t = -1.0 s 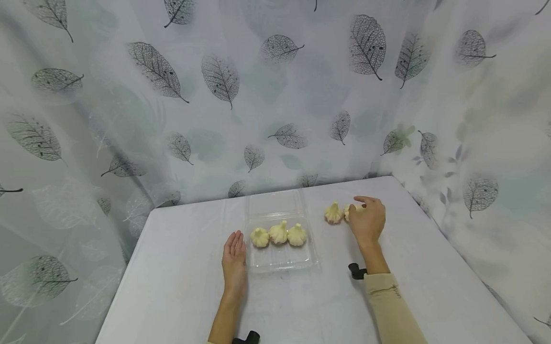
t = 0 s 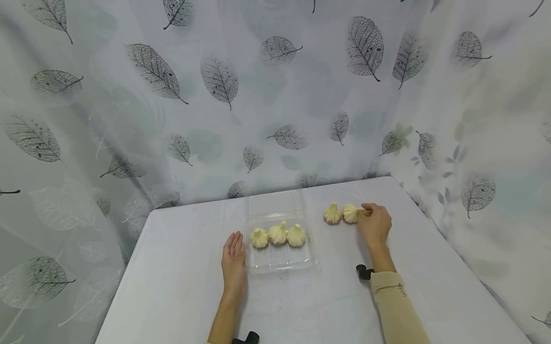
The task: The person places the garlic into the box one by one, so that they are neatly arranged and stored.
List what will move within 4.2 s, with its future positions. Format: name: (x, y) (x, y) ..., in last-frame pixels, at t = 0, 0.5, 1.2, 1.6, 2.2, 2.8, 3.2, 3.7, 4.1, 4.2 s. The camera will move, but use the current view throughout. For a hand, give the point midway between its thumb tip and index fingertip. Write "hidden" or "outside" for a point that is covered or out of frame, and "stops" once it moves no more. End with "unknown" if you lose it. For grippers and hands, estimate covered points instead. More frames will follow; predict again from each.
white garlic bulb: (350, 214) (350, 215) (352, 205) (340, 203) (325, 214) (309, 229) (301, 239) (299, 249) stops
right hand: (365, 208) (363, 208) (365, 199) (355, 196) (336, 207) (318, 221) (310, 230) (307, 239) (307, 243) (308, 244)

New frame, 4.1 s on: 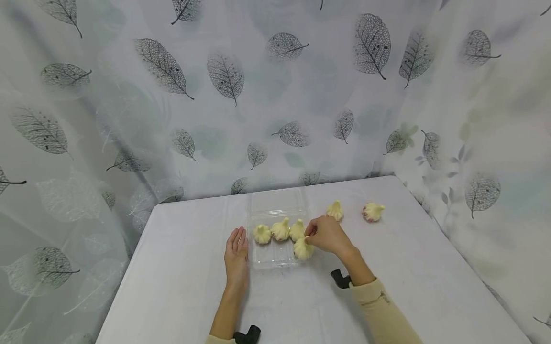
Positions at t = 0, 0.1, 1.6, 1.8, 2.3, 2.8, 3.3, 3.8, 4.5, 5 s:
right hand: (310, 240) (311, 241) (334, 205) (339, 202) stops

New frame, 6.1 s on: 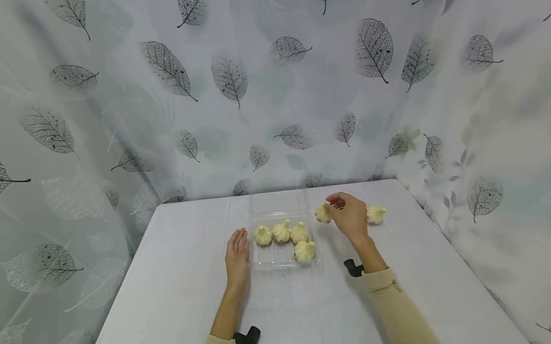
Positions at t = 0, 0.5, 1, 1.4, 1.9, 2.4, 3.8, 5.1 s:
white garlic bulb: (323, 213) (316, 218) (310, 220) (305, 224) (301, 227) (296, 230) (284, 249) (283, 254)
right hand: (329, 203) (322, 207) (315, 211) (310, 215) (306, 218) (301, 222) (287, 241) (284, 244)

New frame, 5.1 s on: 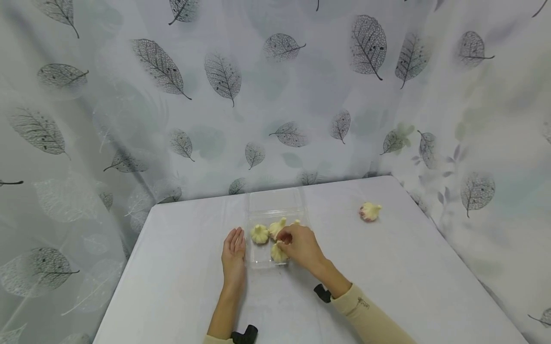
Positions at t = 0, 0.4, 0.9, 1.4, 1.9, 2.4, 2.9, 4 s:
right hand: (280, 242) (291, 230) (317, 211) (342, 203) (358, 201) (370, 201) (377, 206) (375, 204)

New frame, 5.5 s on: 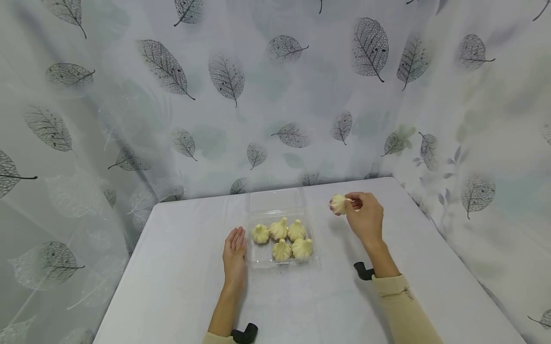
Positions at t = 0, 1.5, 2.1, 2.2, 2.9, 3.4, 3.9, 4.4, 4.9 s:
purple-tinged garlic bulb: (338, 204) (313, 213) (302, 219) (301, 220) (292, 224) (281, 228) (271, 233) (264, 241) (260, 247)
right hand: (350, 200) (323, 208) (311, 215) (310, 216) (300, 219) (291, 224) (279, 229) (271, 235) (265, 242)

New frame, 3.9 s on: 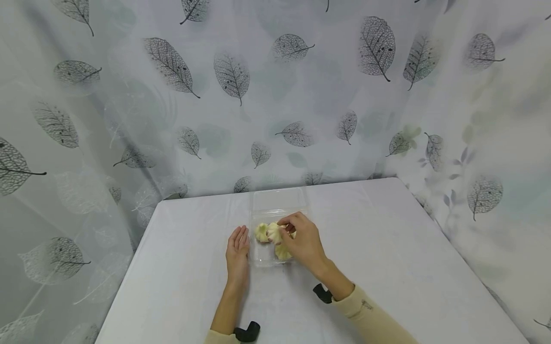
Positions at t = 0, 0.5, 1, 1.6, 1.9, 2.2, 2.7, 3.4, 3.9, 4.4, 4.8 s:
purple-tinged garlic bulb: (275, 232) (268, 240) (263, 245) (261, 249) stops
right hand: (283, 228) (275, 234) (268, 241) (266, 246) (265, 247) (266, 247) (269, 249) (298, 219) (318, 201) (316, 205) (314, 206)

